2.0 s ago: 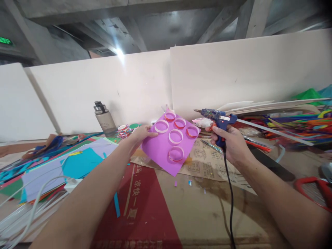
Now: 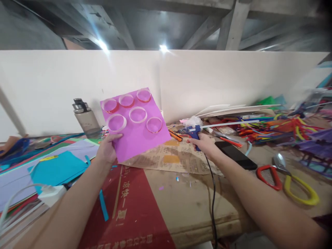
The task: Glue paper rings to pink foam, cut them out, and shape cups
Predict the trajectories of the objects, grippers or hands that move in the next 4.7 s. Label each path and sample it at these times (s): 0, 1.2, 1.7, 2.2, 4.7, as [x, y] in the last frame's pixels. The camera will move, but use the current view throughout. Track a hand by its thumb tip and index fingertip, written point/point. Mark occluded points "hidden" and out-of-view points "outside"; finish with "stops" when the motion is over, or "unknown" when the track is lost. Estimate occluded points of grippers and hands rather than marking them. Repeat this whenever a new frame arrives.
pink foam sheet with paper rings: [135, 124] [144, 130] stops
blue hot glue gun: [193, 132] [201, 139] [197, 143] [195, 144] [194, 148]
left hand: [123, 136]/[122, 129] [129, 139]/[126, 133] [129, 140]/[128, 133] [128, 140]/[128, 134] [134, 139]/[130, 133]
right hand: [188, 140]/[190, 140] [201, 145]/[206, 148] [199, 149]/[203, 151] [199, 146]/[204, 151] [227, 154]/[237, 149]

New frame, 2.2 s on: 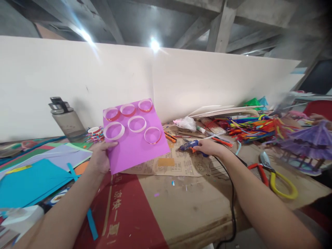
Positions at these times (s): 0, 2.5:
left hand: [119, 145]/[119, 138] [126, 144]/[122, 137]
right hand: [194, 148]/[199, 152] [219, 154]/[228, 148]

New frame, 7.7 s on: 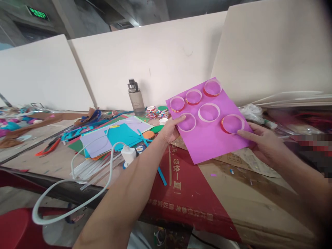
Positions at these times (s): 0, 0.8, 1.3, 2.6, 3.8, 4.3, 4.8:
pink foam sheet with paper rings: [207, 122] [208, 123] [208, 120] [213, 117] [211, 120] [211, 124] [209, 128]
left hand: [187, 117]/[189, 114] [189, 120]/[190, 117] [189, 114]/[190, 111] [198, 124]/[198, 118] [191, 116]/[194, 117] [182, 110]/[192, 110] [177, 107]/[190, 108]
right hand: [236, 132]/[234, 124] [242, 127]/[239, 123] [244, 126]/[236, 122] [247, 122]/[237, 122] [243, 125]/[235, 123] stops

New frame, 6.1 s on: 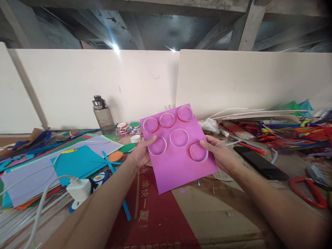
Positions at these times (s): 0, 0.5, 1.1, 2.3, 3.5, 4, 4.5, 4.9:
pink foam sheet with paper rings: [178, 147] [182, 145] [180, 143] [159, 133] [162, 142] [168, 158] [167, 161] [170, 163]
blue hot glue gun: hidden hidden hidden [217, 151] [222, 129] [217, 130] [211, 131] [201, 137]
left hand: [158, 136]/[161, 134] [154, 131]/[165, 134] [163, 142]/[163, 136] [146, 130]/[145, 129] [149, 134]/[150, 133] [155, 136]/[159, 143] [145, 136]/[140, 140] [175, 138]/[175, 135]
right hand: [200, 142]/[196, 139] [200, 142]/[197, 139] [199, 144]/[196, 137] [215, 133]/[213, 136] [223, 136]/[222, 137] unknown

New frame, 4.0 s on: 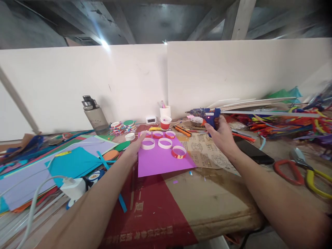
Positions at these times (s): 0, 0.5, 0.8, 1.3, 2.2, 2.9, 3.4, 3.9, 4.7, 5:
pink foam sheet with paper rings: [163, 154] [161, 156] [164, 157] [164, 157] [164, 157] [164, 157] [165, 157] [165, 153] [163, 151] [160, 132]
blue hot glue gun: [207, 122] [200, 124] [190, 130] [192, 129] [200, 135] [201, 140] [203, 144] stops
left hand: [147, 133]/[152, 140] [138, 133]/[133, 138] [165, 133]/[165, 130] [198, 142]/[205, 139] [137, 135]/[138, 138] [140, 146]/[139, 150] [143, 144]/[139, 148] [147, 139]/[148, 140] [148, 139]/[153, 137] [137, 129]/[143, 126]

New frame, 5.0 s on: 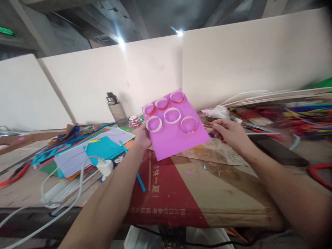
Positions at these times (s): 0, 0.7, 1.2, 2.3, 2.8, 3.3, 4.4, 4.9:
pink foam sheet with paper rings: [174, 124] [158, 109] [159, 111] [163, 117] [169, 121] [171, 126] [189, 124] [186, 119]
scissors with red and yellow handles: [322, 173] [322, 173] [322, 173] [322, 173] [271, 137] [241, 116] [239, 121] [236, 119]
left hand: [152, 121]/[158, 119] [132, 114]/[142, 108] [132, 113]/[140, 108] [138, 117]/[147, 113] [143, 117]/[151, 115] [147, 118]/[155, 117] [136, 116]/[163, 112] [171, 126]/[172, 119]

